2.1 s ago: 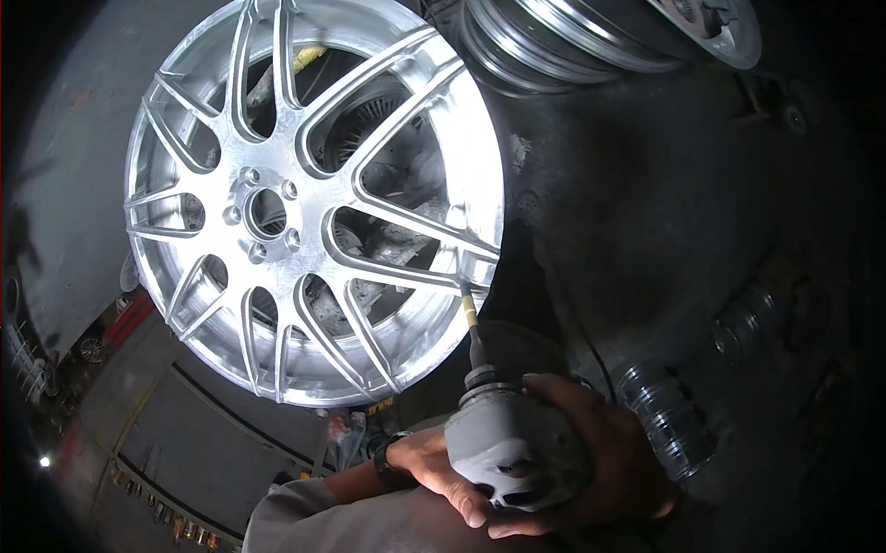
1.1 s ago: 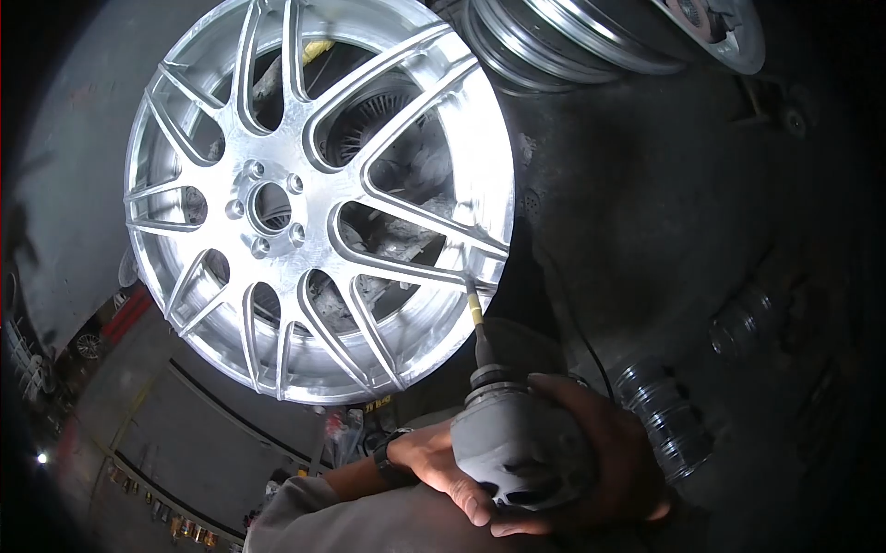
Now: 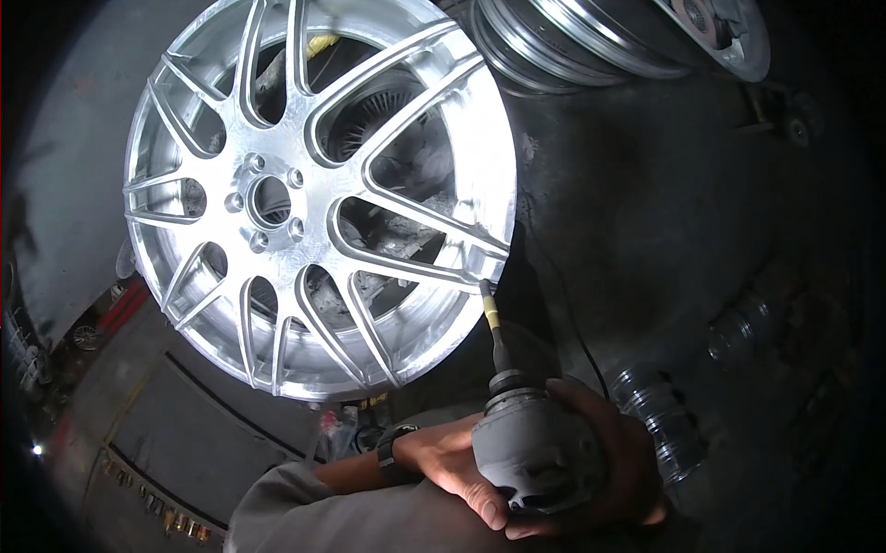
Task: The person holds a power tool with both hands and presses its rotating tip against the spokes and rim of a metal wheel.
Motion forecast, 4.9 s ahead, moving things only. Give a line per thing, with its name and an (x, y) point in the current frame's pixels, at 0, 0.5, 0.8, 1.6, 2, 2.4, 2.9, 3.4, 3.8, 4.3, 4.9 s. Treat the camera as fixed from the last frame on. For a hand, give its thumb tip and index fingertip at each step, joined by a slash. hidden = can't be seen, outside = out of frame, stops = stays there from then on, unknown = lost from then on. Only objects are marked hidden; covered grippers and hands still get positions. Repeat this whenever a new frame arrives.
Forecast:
gray power grinder with yellow-banded tip: (529, 435) (490, 411) (473, 401) (609, 389) (633, 319) (663, 293) (648, 341) (629, 331) (622, 317) (610, 307) (613, 296)
left hand: (487, 532)/(553, 473) (432, 503)/(523, 449) (423, 509)/(514, 448) (590, 471)/(624, 428) (659, 374)/(643, 315) (700, 322)/(670, 281) (685, 376)/(654, 317) (662, 359)/(631, 312) (592, 366)/(608, 287) (558, 335)/(591, 270) (572, 324)/(592, 266)
right hand: (489, 525)/(550, 392) (450, 508)/(495, 406) (459, 508)/(502, 354) (594, 478)/(627, 356) (651, 377)/(639, 285) (688, 351)/(660, 263) (652, 374)/(643, 303) (632, 366)/(626, 292) (609, 331)/(606, 278) (605, 334)/(593, 281) (606, 321)/(589, 261)

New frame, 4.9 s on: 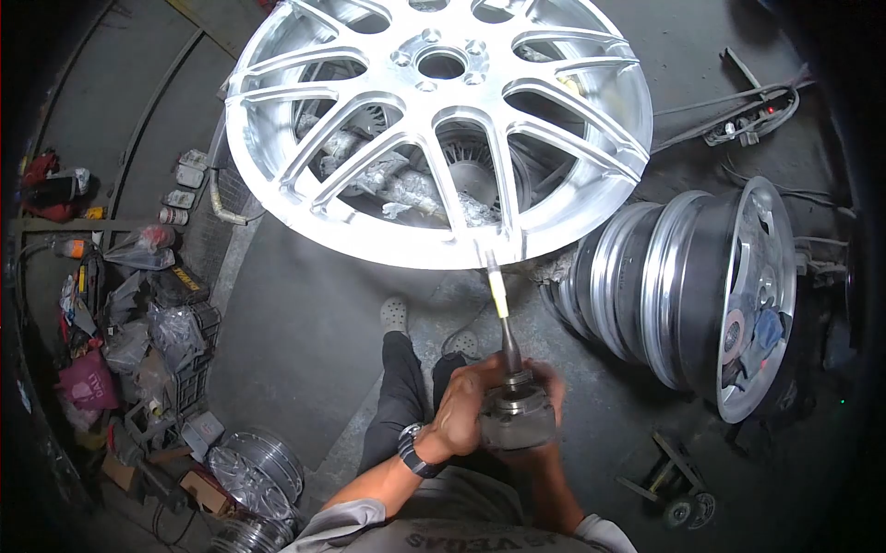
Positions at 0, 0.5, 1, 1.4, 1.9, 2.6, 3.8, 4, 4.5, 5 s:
right hand: (475, 432)/(534, 363) (487, 419)/(523, 355) (465, 430)/(523, 369) (470, 428)/(526, 368) (471, 433)/(521, 374) (480, 431)/(522, 366) (471, 427)/(520, 375) (480, 427)/(528, 372) (478, 431)/(527, 369) (494, 415)/(522, 358)

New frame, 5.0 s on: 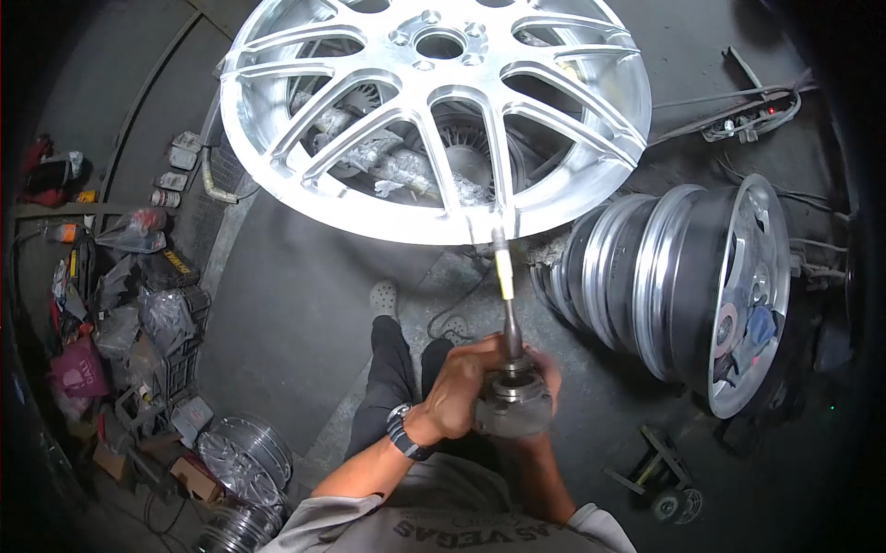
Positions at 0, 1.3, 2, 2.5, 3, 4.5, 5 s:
gray power grinder with yellow-banded tip: (515, 397) (504, 391) (508, 394) (492, 396) stops
left hand: (475, 366)/(526, 361) (458, 355)/(510, 351) (475, 360)/(516, 357) (448, 360)/(505, 361) (453, 362)/(507, 360) (455, 365)/(507, 362) (446, 365)/(505, 366)
right hand: (483, 399)/(513, 342) (468, 410)/(514, 348) (478, 405)/(514, 344) (465, 406)/(505, 354) (459, 388)/(494, 339) (470, 391)/(507, 339) (464, 399)/(509, 351)

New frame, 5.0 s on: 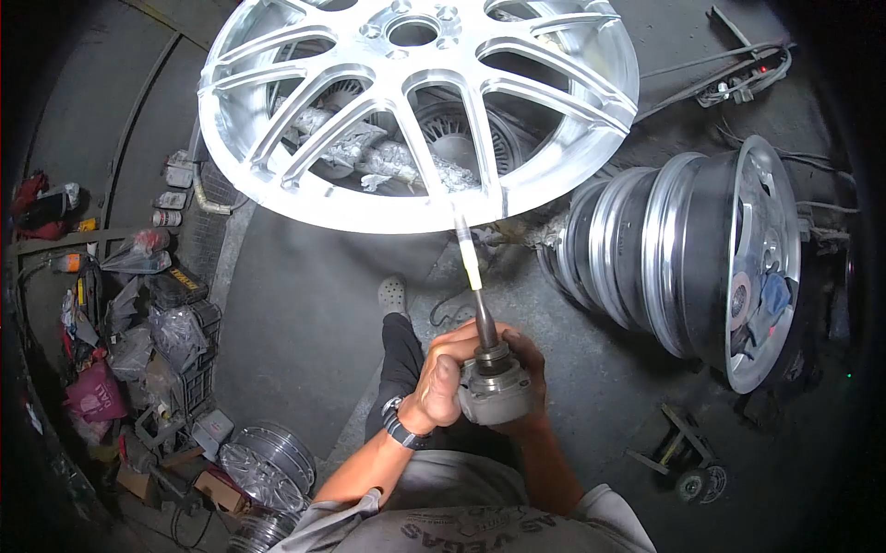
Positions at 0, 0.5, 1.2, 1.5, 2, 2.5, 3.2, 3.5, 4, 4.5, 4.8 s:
left hand: (439, 358)/(507, 355) (452, 360)/(514, 346) (451, 355)/(513, 343) (463, 348)/(519, 342) (454, 355)/(513, 342) (451, 354)/(514, 350) (431, 349)/(502, 351) (444, 347)/(512, 355) (432, 352)/(506, 343) (428, 341)/(511, 347) (432, 338)/(517, 354)
right hand: (468, 391)/(510, 338) (469, 391)/(516, 337) (470, 401)/(514, 339) (481, 395)/(516, 336) (470, 400)/(514, 338) (472, 398)/(513, 338) (467, 402)/(507, 339) (469, 405)/(512, 339) (468, 411)/(515, 339) (470, 421)/(518, 340) (479, 428)/(524, 342)

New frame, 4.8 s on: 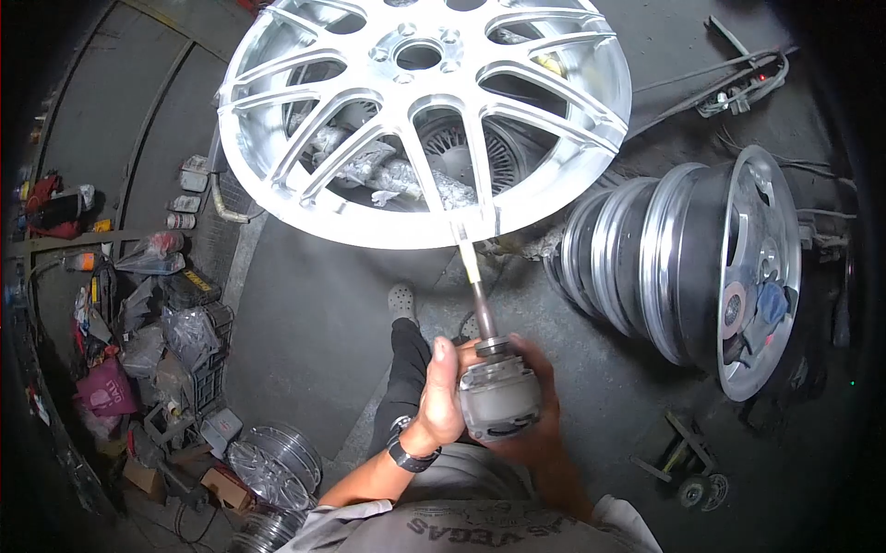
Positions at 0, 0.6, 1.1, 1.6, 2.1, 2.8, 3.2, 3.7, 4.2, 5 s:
gray power grinder with yellow-banded tip: (497, 386) (505, 386) (497, 384) (492, 389) (502, 384) (498, 390) (503, 390) (521, 383) (527, 384) (531, 383)
left hand: (431, 341)/(509, 357) (442, 341)/(509, 353) (433, 343)/(506, 348) (425, 348)/(500, 353) (440, 341)/(513, 355) (430, 347)/(508, 356) (434, 343)/(514, 355) (452, 328)/(531, 348) (457, 320)/(537, 352) (437, 317)/(523, 346)
right hand: (473, 423)/(515, 346) (472, 415)/(516, 346) (469, 412)/(515, 343) (465, 409)/(503, 346) (465, 409)/(514, 344) (470, 421)/(510, 350) (472, 430)/(519, 347) (476, 426)/(532, 335) (477, 431)/(541, 331) (468, 439)/(547, 323)

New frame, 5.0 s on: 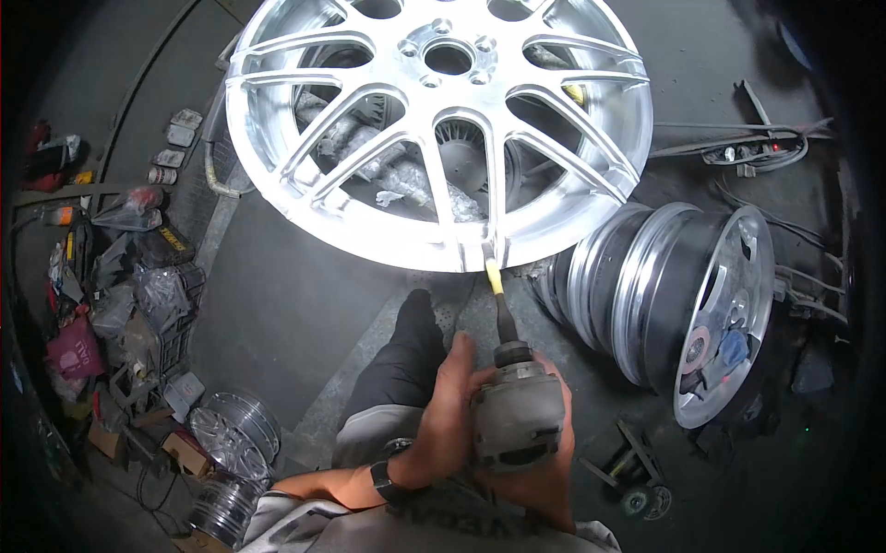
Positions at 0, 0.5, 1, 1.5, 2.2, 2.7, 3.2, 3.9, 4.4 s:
gray power grinder with yellow-banded tip: (518, 406) (508, 401) (516, 395) (541, 388) (536, 385) (549, 377) (559, 369) (549, 354) (564, 345)
left hand: (440, 338)/(509, 366) (442, 335)/(523, 372) (441, 326)/(527, 374) (472, 318)/(555, 361) (510, 490)/(546, 369) (539, 483)/(561, 355) (554, 469)/(566, 352) (554, 457)/(565, 341) (566, 445)/(575, 338)
right hand: (462, 451)/(541, 361) (462, 453)/(533, 354) (453, 449)/(515, 349) (476, 416)/(529, 354) (498, 458)/(554, 365) (507, 458)/(567, 359) (513, 450)/(578, 354) (508, 452)/(569, 343) (542, 429)/(588, 352)

